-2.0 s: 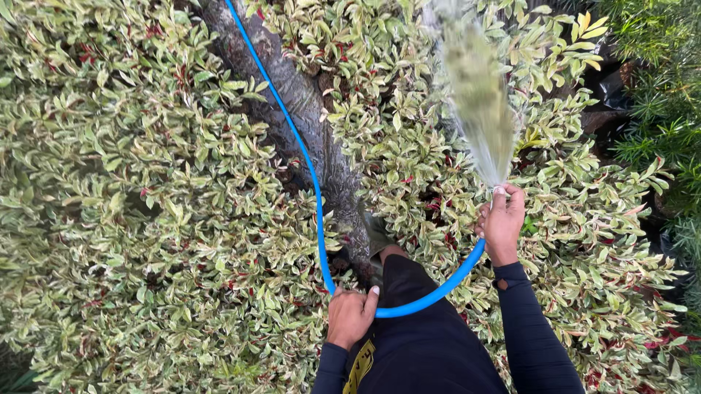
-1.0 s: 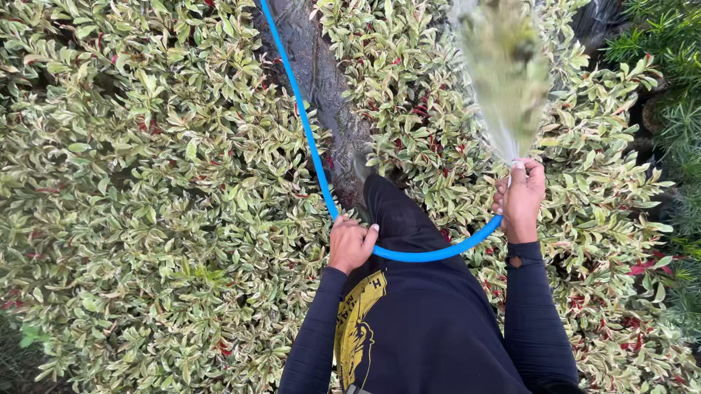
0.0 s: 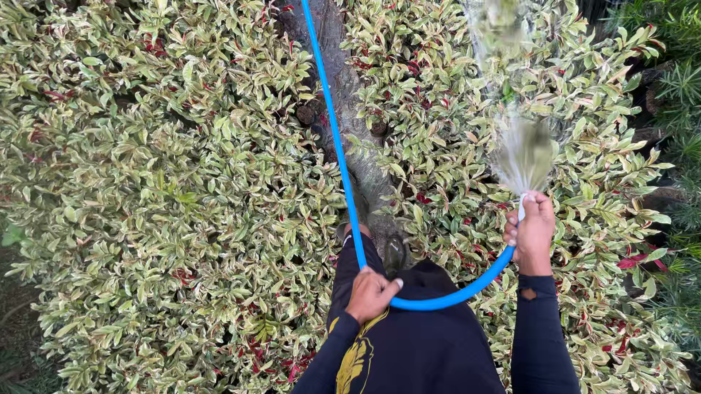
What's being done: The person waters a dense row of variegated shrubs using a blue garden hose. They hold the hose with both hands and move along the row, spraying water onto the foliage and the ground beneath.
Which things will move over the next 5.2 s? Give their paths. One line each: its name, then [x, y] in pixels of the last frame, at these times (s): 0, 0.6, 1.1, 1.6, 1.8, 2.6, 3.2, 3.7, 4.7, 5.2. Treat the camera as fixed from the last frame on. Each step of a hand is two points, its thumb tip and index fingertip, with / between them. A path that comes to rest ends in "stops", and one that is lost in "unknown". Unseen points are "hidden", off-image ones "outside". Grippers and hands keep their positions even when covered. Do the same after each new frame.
blue garden hose: [399, 303] [400, 325] [382, 305] [376, 293] [371, 286] [327, 207] [303, 170] [312, 160] [325, 161] [323, 163]
left hand: [399, 284]/[383, 296] [399, 306]/[387, 324] [377, 284]/[372, 303] [372, 272]/[362, 292] [366, 266]/[359, 286] [322, 194]/[325, 217] [296, 156]/[300, 182] [304, 146]/[308, 174] [318, 149]/[317, 181] [317, 152]/[317, 183]
right hand: [528, 197]/[526, 196] [514, 218]/[516, 216] [495, 200]/[495, 198] [480, 178]/[479, 178] [471, 167]/[470, 167] [410, 71]/[411, 73] [383, 28]/[385, 30] [392, 6]/[393, 7] outside outside

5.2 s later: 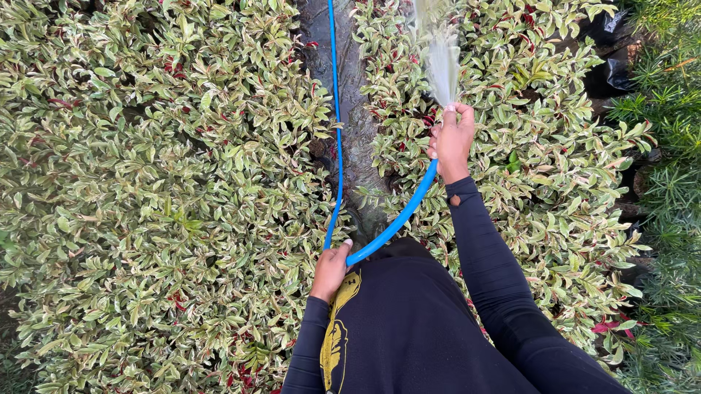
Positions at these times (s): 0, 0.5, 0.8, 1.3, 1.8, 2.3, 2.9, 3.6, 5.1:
blue garden hose: [356, 257] [360, 263] [360, 269] [360, 277] [363, 277] [369, 285] [370, 311] [371, 371] [371, 375]
left hand: [348, 241]/[345, 270] [353, 246]/[349, 273] [353, 250]/[348, 276] [354, 257]/[348, 283] [354, 261]/[352, 286] [359, 271]/[362, 295] [362, 296]/[362, 316] [367, 353]/[357, 371] [366, 356]/[356, 374]
right hand: [449, 109]/[448, 109] [465, 131]/[465, 130] [468, 147]/[466, 146] [461, 161]/[461, 162] [441, 157]/[442, 158] [433, 166]/[436, 167] [433, 196]/[434, 198] [438, 268]/[441, 268] [451, 272]/[451, 270]

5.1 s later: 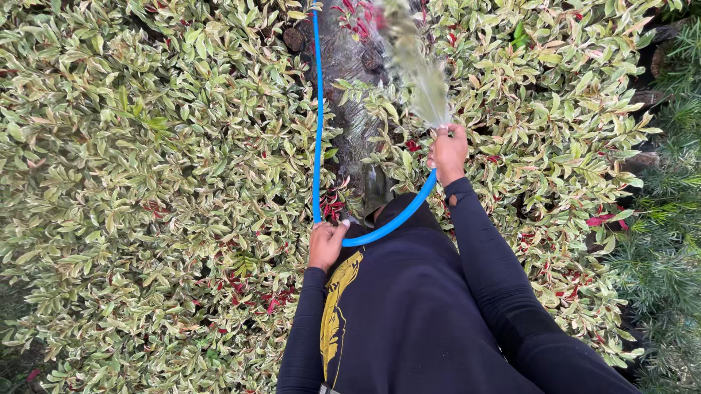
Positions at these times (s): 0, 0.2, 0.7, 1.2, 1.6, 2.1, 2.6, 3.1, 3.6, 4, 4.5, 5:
blue garden hose: [352, 242] [351, 239] [357, 232] [355, 230] [353, 232] [352, 229] [353, 231] [353, 233] [353, 233] [353, 233] [354, 228] [359, 226]
left hand: [346, 223]/[337, 243] [346, 219]/[334, 240] [352, 212]/[343, 234] [350, 210]/[340, 231] [347, 211]/[338, 232] [345, 209]/[339, 228] [347, 210]/[340, 229] [350, 212]/[342, 230] [350, 212]/[341, 231] [348, 212]/[342, 230] [351, 208]/[344, 226] [354, 204]/[344, 225]
right hand: [441, 128]/[442, 128] [440, 130]/[442, 131] [434, 120]/[435, 121] [430, 120]/[432, 121] [427, 127]/[431, 124] [432, 124]/[435, 121] [440, 124]/[444, 125] [452, 124]/[455, 124] [452, 123]/[453, 122] [449, 131]/[451, 131] [452, 113]/[453, 113] [459, 96]/[458, 96]

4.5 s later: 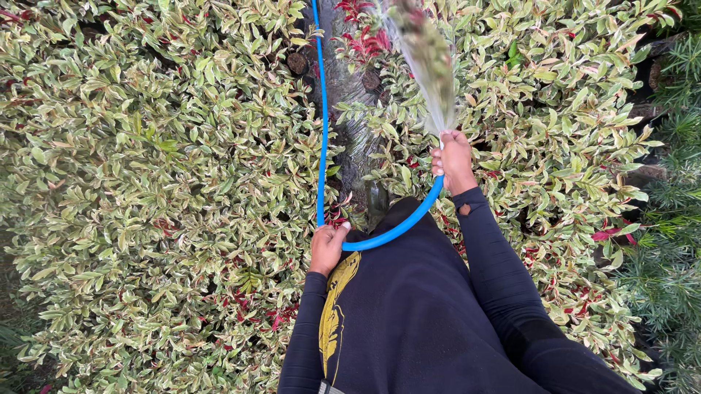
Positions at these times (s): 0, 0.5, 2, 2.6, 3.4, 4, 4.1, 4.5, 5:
blue garden hose: [350, 246] [354, 244] [338, 216] [347, 192] [347, 185] [350, 194] [351, 194] [356, 195] [346, 205]
left hand: [347, 226]/[340, 244] [349, 222]/[340, 243] [328, 195]/[320, 220] [338, 170]/[334, 195] [336, 158]/[333, 183] [344, 171]/[333, 197] [347, 173]/[334, 199] [355, 175]/[337, 199] [344, 188]/[327, 211]
right hand: [443, 134]/[444, 134] [448, 119]/[448, 119] [415, 122]/[414, 126] [398, 92]/[397, 93] [410, 86]/[412, 85] [450, 97]/[451, 99] [454, 98]/[456, 100] [461, 102]/[462, 103] [454, 104]/[455, 104]

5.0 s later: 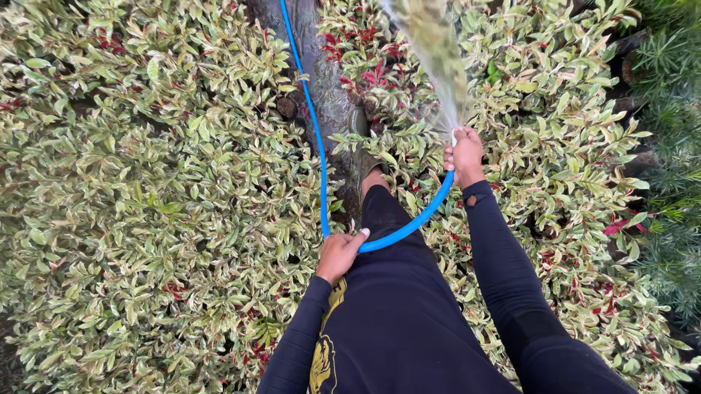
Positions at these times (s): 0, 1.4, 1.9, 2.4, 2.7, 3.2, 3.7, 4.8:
blue garden hose: [368, 246] [374, 260] [399, 245] [412, 259] [396, 212] [406, 192] [398, 187] [405, 172]
left hand: [366, 231]/[351, 257] [375, 247]/[359, 262] [389, 238]/[366, 254] [434, 276]/[417, 258] outside/[600, 364] outside outside outside
right hand: [456, 132]/[457, 131] [502, 177]/[497, 190] [520, 179]/[513, 193] [508, 155]/[504, 157] [507, 118]/[506, 126] [527, 110]/[527, 110] [516, 96]/[518, 98] [598, 61]/[592, 68]

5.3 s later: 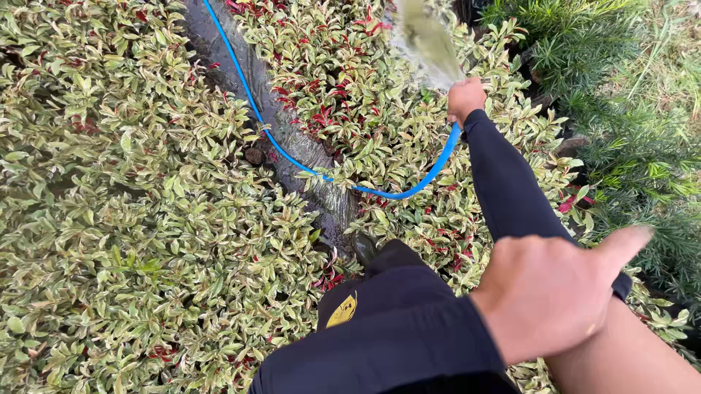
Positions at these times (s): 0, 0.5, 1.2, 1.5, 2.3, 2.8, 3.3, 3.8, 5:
blue garden hose: [354, 187] [351, 185] [351, 174] [352, 180] [356, 189] [355, 181] [353, 186] [331, 172] [328, 172]
left hand: [610, 312]/[600, 301] [576, 355]/[553, 334] [530, 372]/[525, 372] [643, 340]/[609, 323] outside outside/[653, 385] outside/[653, 392] [556, 387]/[560, 377] outside
right hand: [457, 82]/[462, 83] [486, 69]/[485, 80] [473, 49]/[469, 61] [465, 79]/[461, 86] [457, 102]/[462, 102] [475, 87]/[477, 89] [454, 100]/[455, 103] [474, 63]/[474, 69] [466, 36]/[468, 37]

